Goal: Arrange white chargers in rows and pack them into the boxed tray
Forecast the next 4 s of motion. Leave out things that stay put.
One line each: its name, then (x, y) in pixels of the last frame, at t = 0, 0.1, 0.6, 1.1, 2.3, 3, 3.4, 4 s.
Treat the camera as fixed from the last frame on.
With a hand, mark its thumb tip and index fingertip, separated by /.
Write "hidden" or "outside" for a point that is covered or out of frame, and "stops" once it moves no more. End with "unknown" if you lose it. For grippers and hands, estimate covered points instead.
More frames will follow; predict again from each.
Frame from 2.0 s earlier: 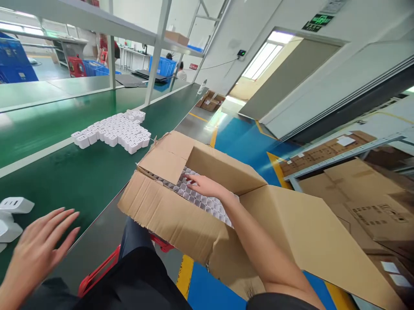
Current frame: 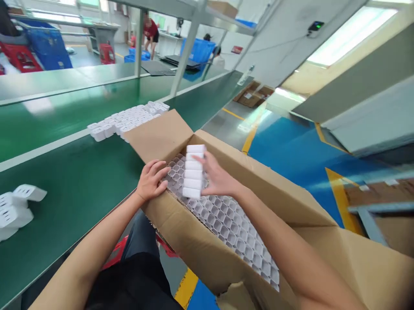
cardboard box flap: (158, 136) (160, 139) (185, 173) stops
row of white chargers: (12, 219) (12, 219) (12, 219) (12, 219) (12, 219) outside outside outside
row of white chargers: (23, 195) (23, 195) (23, 195) (23, 195) (23, 195) (23, 195) outside outside
row of white chargers: (193, 171) (204, 173) outside outside outside outside outside outside
left hand: (169, 181)/(172, 169) (171, 184)/(171, 164) (27, 266)/outside (11, 260)/(3, 237) (2, 263)/outside outside (3, 231)/outside outside
right hand: (196, 191)/(191, 156) (200, 191)/(204, 145) (12, 265)/(5, 228) (23, 235)/(25, 231) (34, 243)/(44, 211) (19, 238)/(17, 229) (16, 224)/(17, 195) (7, 205)/outside

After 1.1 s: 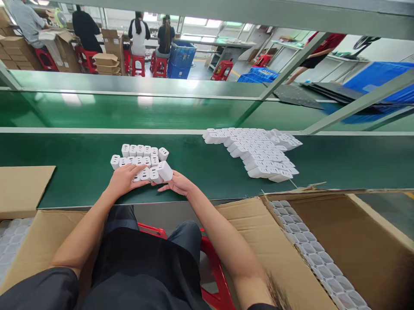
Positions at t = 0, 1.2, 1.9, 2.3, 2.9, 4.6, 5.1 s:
cardboard box flap: (330, 190) (330, 190) (330, 190) (330, 190) (330, 190) outside (380, 226)
row of white chargers: (135, 161) (135, 161) (135, 155) (137, 147) (137, 132) hidden hidden
row of white chargers: (145, 151) (145, 151) (145, 151) (145, 141) (141, 130) stops
row of white chargers: (149, 174) (142, 174) (138, 165) (141, 156) (141, 142) hidden hidden
left hand: (148, 181)/(146, 167) (144, 179)/(143, 164) (134, 169)/(134, 159) (141, 163)/(139, 150) (144, 151)/(145, 134) (280, 220)/(305, 207) (323, 280)/(349, 256)
right hand: (160, 173)/(155, 171) (159, 181)/(164, 167) (148, 172)/(150, 167) (147, 164)/(156, 148) (167, 152)/(170, 131) unknown

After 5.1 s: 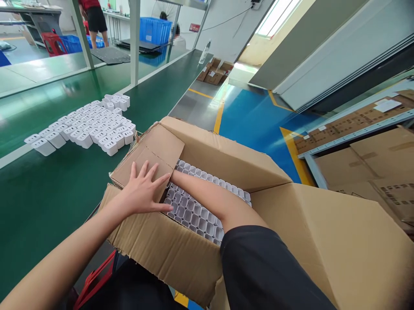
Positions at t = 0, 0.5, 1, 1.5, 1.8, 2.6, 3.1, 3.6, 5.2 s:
cardboard box flap: (149, 161) (130, 134) (118, 140) (85, 159) (85, 159) (85, 159) (85, 159) (85, 159) (150, 139)
row of white chargers: hidden hidden (150, 167) (53, 280) outside outside outside outside hidden
left hand: (170, 208)/(171, 175) (107, 139)/(114, 115) (81, 143)/(82, 131) (52, 207)/(46, 177) outside outside outside outside (124, 168)/(127, 158)

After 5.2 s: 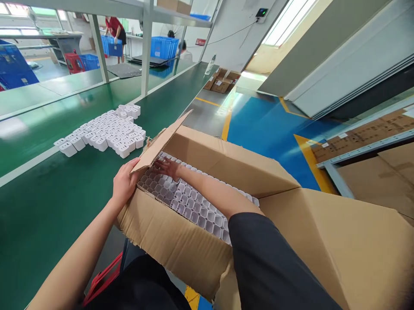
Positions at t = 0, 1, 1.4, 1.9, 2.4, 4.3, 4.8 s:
cardboard box flap: (160, 143) (161, 144) (164, 148) (156, 167) (156, 167) (162, 147) (165, 149)
pair of white chargers: hidden hidden (176, 173) (127, 219) (5, 236) (2, 239) (2, 239)
left hand: (137, 168)/(140, 160) (137, 169)/(141, 160) (138, 172)/(141, 161) (148, 234)/(124, 192) (27, 232)/(13, 230) (138, 170)/(142, 161) (146, 172)/(146, 163)

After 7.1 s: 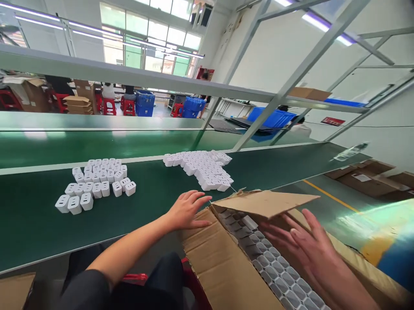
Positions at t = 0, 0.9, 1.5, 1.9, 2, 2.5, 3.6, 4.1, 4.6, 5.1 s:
cardboard box flap: (267, 202) (247, 187) (249, 189) (249, 190) (250, 190) (252, 192) (254, 221) stops
row of white chargers: hidden hidden hidden hidden hidden (240, 219) hidden (146, 231) (120, 204) (124, 199)
white charger: hidden (254, 220) (238, 228) (233, 230) (233, 230) (233, 230) hidden hidden hidden hidden
left hand: (212, 226)/(210, 198) (213, 205)/(213, 210) (213, 205)/(211, 211) (212, 205)/(212, 211) (212, 205)/(212, 211) (211, 206)/(213, 210) (212, 214)/(211, 203) (142, 244)/(150, 215) (119, 209)/(118, 198) (116, 204)/(110, 194)
right hand: (284, 224)/(295, 208) (248, 224)/(246, 212) (227, 234)/(226, 225) (259, 242)/(239, 219) (256, 243)/(234, 219) (257, 245)/(228, 221) unknown

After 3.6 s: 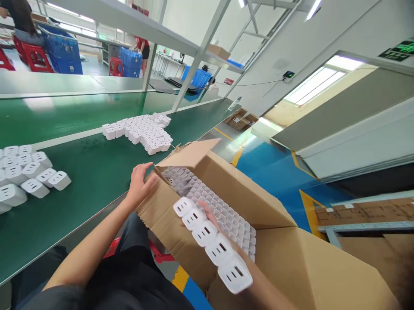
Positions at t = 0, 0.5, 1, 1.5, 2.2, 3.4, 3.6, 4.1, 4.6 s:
row of white chargers: hidden (91, 223) (48, 207) (54, 199) (54, 199) (39, 196) (32, 197) (17, 202) hidden
left hand: (156, 176)/(155, 167) (89, 239)/(91, 204) (50, 213)/(43, 201) (44, 209)/(28, 201) (55, 201)/(53, 190) (50, 203)/(38, 188) (52, 203)/(43, 184) (57, 195)/(47, 176) (157, 193)/(160, 181)

